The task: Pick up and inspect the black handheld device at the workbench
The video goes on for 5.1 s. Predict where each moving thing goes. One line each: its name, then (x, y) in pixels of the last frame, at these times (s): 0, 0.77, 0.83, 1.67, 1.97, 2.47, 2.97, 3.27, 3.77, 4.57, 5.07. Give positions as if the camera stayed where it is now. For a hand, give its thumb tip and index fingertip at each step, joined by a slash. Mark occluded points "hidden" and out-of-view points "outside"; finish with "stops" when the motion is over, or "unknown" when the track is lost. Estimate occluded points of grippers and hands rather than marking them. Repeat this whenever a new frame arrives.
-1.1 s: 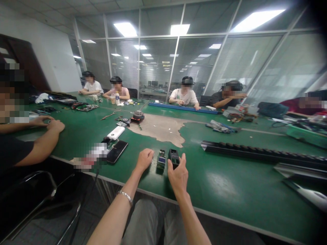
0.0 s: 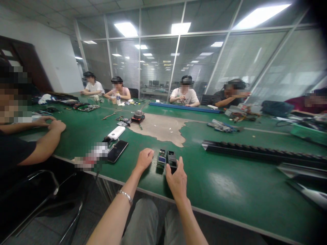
black handheld device casing: (172, 161) (163, 152) (163, 152) (162, 157) (162, 157) (162, 157) (171, 152) (173, 159) (172, 161) (171, 155) (163, 154)
right hand: (169, 165)/(182, 157) (161, 155)/(173, 147) (161, 154)/(173, 147) (155, 162)/(171, 154) (157, 163)/(172, 156) (158, 159)/(173, 152) (167, 154)/(184, 147) (170, 161)/(185, 154) (169, 163)/(182, 156) (168, 158)/(184, 151) (159, 155)/(173, 148)

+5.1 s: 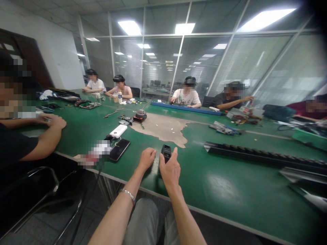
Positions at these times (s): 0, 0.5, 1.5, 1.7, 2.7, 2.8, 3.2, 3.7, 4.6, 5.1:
black handheld device casing: (167, 154) (164, 157) (169, 154) (178, 151) (182, 163) (181, 162) (181, 162) (176, 153) (167, 158) (168, 158)
right hand: (163, 154)/(177, 148) (161, 159)/(175, 152) (166, 155)/(181, 149) (175, 153)/(192, 147) (177, 166)/(194, 160) (177, 166)/(193, 160) (178, 166)/(192, 159) (173, 154)/(189, 148) (164, 160)/(178, 153) (163, 161)/(179, 154)

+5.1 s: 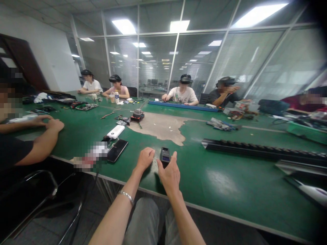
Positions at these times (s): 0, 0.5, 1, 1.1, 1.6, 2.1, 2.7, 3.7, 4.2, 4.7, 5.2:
black handheld device casing: (165, 157) (166, 151) (183, 158) (183, 160) (181, 161) (181, 161) (174, 152) (165, 157) (165, 157) (168, 150) (181, 159)
right hand: (160, 160)/(177, 152) (165, 153)/(181, 145) (181, 159)/(198, 153) (181, 161)/(198, 155) (176, 164)/(194, 157) (177, 164)/(193, 157) (171, 153)/(186, 146) (161, 160)/(175, 152) (160, 159)/(176, 151) (164, 152)/(179, 145) (179, 161)/(194, 155)

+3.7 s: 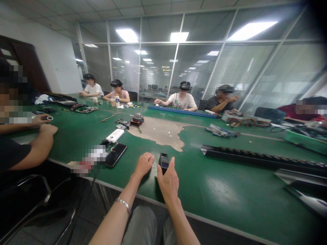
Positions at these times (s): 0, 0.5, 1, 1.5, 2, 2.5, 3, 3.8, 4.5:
black handheld device casing: (164, 163) (164, 162) (167, 156) (180, 166) (181, 167) (181, 168) (171, 158) (164, 163) (164, 163)
right hand: (160, 165)/(174, 158) (159, 165)/(175, 157) (164, 158)/(179, 151) (178, 167)/(193, 161) (176, 169)/(192, 164) (177, 170)/(191, 163) (169, 160)/(182, 152) (161, 166)/(174, 157) (160, 165)/(174, 157)

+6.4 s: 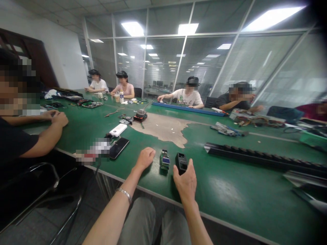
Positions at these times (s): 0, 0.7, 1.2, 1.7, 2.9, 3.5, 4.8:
black handheld device casing: (182, 163) (169, 152) (165, 157) (164, 158) (172, 149) (179, 162) (176, 155)
right hand: (176, 166)/(192, 159) (166, 154)/(180, 146) (162, 158)/(174, 150) (160, 162)/(173, 153) (167, 151)/(182, 144) (177, 163)/(189, 156) (174, 158)/(188, 151)

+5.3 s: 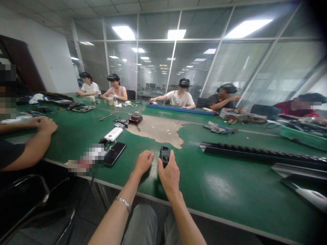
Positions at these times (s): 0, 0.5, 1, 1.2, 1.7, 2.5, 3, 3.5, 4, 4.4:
black handheld device casing: (165, 156) (163, 160) (165, 157) (164, 157) (164, 158) (172, 150) (178, 161) (178, 162) (178, 162) (173, 152)
left hand: (153, 154)/(155, 157) (153, 154)/(155, 157) (153, 154)/(155, 157) (153, 154)/(155, 158) (155, 155)/(157, 156) (155, 155)/(157, 158) (155, 155)/(157, 158) (156, 156)/(158, 158) (159, 160)/(161, 157) (157, 157)/(159, 159)
right hand: (161, 159)/(173, 150) (160, 164)/(171, 154) (162, 160)/(169, 152) (160, 159)/(170, 150) (160, 160)/(172, 153) (169, 154)/(186, 145) (175, 163)/(189, 155) (174, 165)/(187, 157) (174, 165)/(185, 157) (171, 155)/(184, 147)

